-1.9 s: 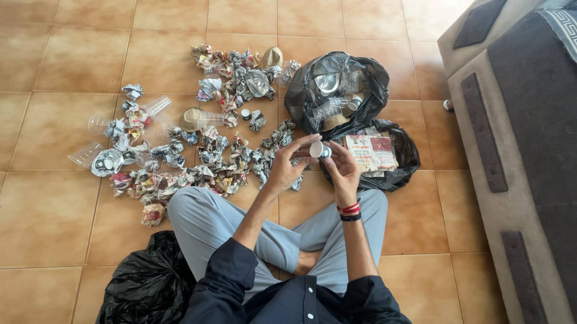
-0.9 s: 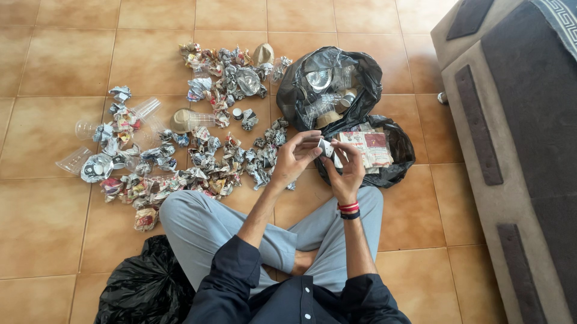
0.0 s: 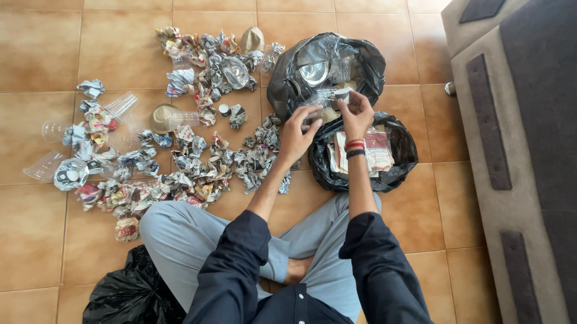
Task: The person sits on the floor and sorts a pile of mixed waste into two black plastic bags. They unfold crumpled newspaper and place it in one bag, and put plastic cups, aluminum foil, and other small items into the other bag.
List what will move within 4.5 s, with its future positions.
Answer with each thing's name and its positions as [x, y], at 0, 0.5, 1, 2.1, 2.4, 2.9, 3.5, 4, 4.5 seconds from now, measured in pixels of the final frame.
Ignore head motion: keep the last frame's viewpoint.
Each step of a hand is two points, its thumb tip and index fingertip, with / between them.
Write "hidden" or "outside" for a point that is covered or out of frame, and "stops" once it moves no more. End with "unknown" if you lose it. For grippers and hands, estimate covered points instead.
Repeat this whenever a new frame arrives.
small dark printed paper cup: [343, 97] [324, 104] stops
small dark printed paper cup: hidden hidden hidden [273, 163] [281, 152] [281, 148] [275, 152] [287, 149] [275, 150]
left hand: [320, 122]/[322, 107] [321, 110]/[324, 99] [251, 158]/[253, 150] [243, 157]/[244, 149] [255, 170]/[254, 162] [254, 163]/[255, 159] [257, 167]/[262, 164] [260, 164]/[261, 159] [257, 160]/[256, 160]
right hand: [340, 99]/[351, 92] [344, 100]/[348, 94] [287, 161]/[289, 155] [261, 174]/[263, 161] [266, 166]/[271, 150] [260, 165]/[263, 148] [261, 169]/[253, 156] [269, 159]/[271, 148] [253, 174]/[250, 151]

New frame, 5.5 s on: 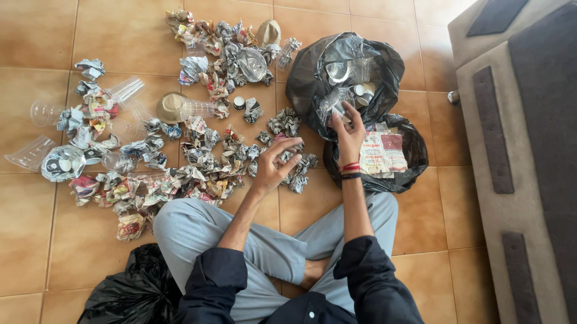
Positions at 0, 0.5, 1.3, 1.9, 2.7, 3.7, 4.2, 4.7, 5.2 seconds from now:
small dark printed paper cup: [340, 109] [318, 89] stops
piece of printed newspaper: [307, 162] [307, 162] [307, 162] [291, 173] [321, 215] [334, 225] [332, 235] [327, 223] [334, 227]
left hand: [299, 156]/[301, 140] [280, 154]/[281, 145] [275, 158]/[276, 152] [273, 164]/[274, 154] [288, 190]/[296, 174] [298, 195]/[306, 177] [301, 194]/[293, 186] [294, 180]/[283, 175] [294, 178]/[280, 173]
right hand: [336, 115]/[344, 101] [324, 125]/[324, 115] [289, 161]/[289, 154] [284, 165]/[284, 161] [309, 177]/[308, 174] [316, 176]/[315, 171] [315, 175]/[314, 173] [304, 190]/[305, 175] [320, 181]/[319, 166]

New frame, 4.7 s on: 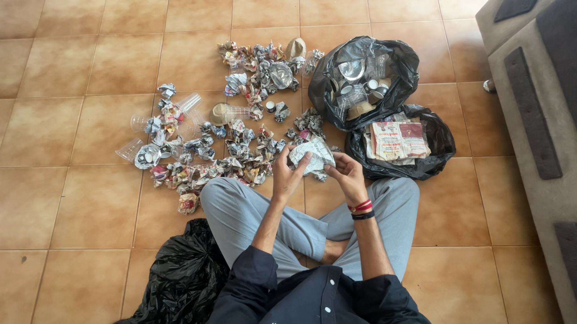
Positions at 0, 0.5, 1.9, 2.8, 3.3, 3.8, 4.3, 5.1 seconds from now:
piece of printed newspaper: [312, 156] [314, 154] [316, 155] [313, 174] [315, 170] [308, 165] [312, 149] [309, 152]
left hand: [310, 153]/[302, 151] [309, 150]/[298, 147] [302, 152]/[295, 157] [311, 164]/[301, 157] [291, 148]/[293, 147] [283, 140]/[284, 137] [292, 145]/[291, 151] [284, 146]/[284, 145]
right hand: [325, 167]/[326, 155] [337, 156]/[338, 146] [342, 152]/[340, 160] [323, 145]/[325, 141] [340, 143]/[341, 140] [327, 155]/[330, 153] [327, 153]/[333, 147] [325, 154]/[323, 155]

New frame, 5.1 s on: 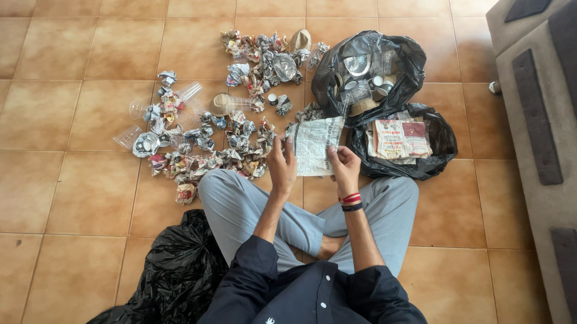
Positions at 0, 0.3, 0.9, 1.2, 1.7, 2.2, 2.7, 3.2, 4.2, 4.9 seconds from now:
piece of printed newspaper: [315, 146] [316, 148] [325, 149] [345, 145] [393, 141] [392, 142] [383, 144] [384, 140] [390, 139] [390, 139]
small dark paper cup with white base: [272, 99] [272, 99] [272, 99] [272, 99] [272, 99] [272, 99] [272, 99] [272, 99] [283, 103] [318, 131]
left hand: [289, 138]/[289, 138] [290, 141]/[287, 139] [319, 159]/[312, 127] [343, 155]/[334, 116] [389, 147]/[383, 124] [391, 155]/[389, 128] [383, 156]/[379, 130] [345, 126]/[342, 126] [279, 105]/[280, 98] [312, 137]/[316, 121]
right hand: [330, 148]/[328, 150] [335, 149]/[338, 148] [337, 167]/[343, 137] [363, 162]/[376, 133] [417, 143]/[419, 128] [393, 146]/[401, 130] [383, 150]/[388, 132] [375, 134]/[379, 123] [310, 124]/[309, 118] [317, 139]/[321, 130]

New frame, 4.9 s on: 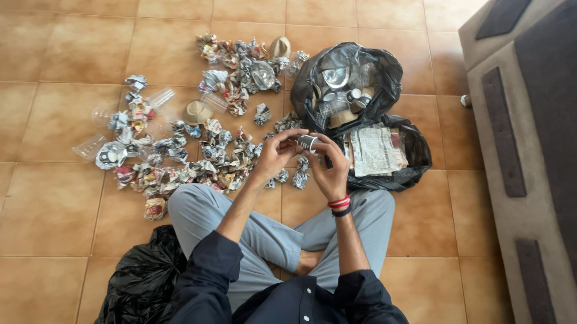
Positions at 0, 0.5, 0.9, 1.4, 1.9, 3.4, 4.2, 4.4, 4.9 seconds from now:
small dark paper cup with white base: [307, 142] [357, 109] [357, 88] [356, 75] stops
small dented black-and-white paper cup: [262, 112] [262, 112] [262, 112] [262, 112] [267, 101] [306, 159] [309, 155] [310, 152] [305, 152]
left hand: [301, 149]/[305, 132] [321, 122]/[322, 114] [323, 107]/[322, 99] [250, 96]/[252, 82] [264, 96]/[261, 94] [298, 160]/[299, 148] [303, 159]/[304, 143] [304, 159]/[304, 142] [292, 154]/[299, 143]
right hand: [308, 153]/[312, 145] [349, 107]/[364, 100] [355, 90]/[363, 75] [304, 108]/[302, 101] [299, 114]/[297, 108] [312, 160]/[304, 153] [315, 161]/[316, 143] [307, 167]/[316, 146] [296, 175]/[307, 156]

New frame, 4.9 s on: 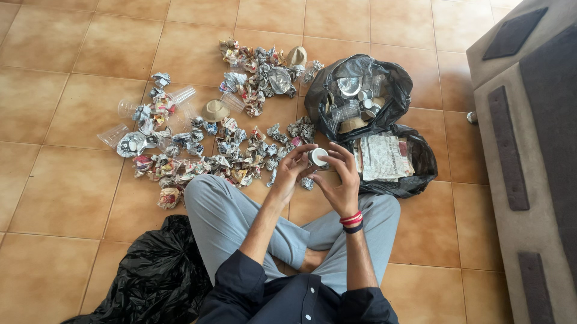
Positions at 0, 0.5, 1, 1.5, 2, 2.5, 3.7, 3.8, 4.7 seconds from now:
small dented black-and-white paper cup: [318, 157] [321, 165] [323, 163] [323, 163] [322, 162] [323, 160] [337, 152] [343, 145] [339, 105]
left hand: [307, 157]/[314, 147] [313, 155]/[321, 155] [321, 165]/[324, 154] [318, 159]/[321, 151] [316, 158]/[320, 153] [321, 166]/[323, 151] [328, 151]/[332, 144] [330, 144]/[333, 139] [313, 124]/[312, 121]
right hand: [311, 175]/[323, 157] [317, 176]/[324, 165] [328, 170]/[325, 170] [324, 170]/[324, 167] [319, 172]/[323, 168] [329, 166]/[330, 161] [334, 162]/[343, 150] [340, 153]/[354, 140] [333, 114]/[343, 96]

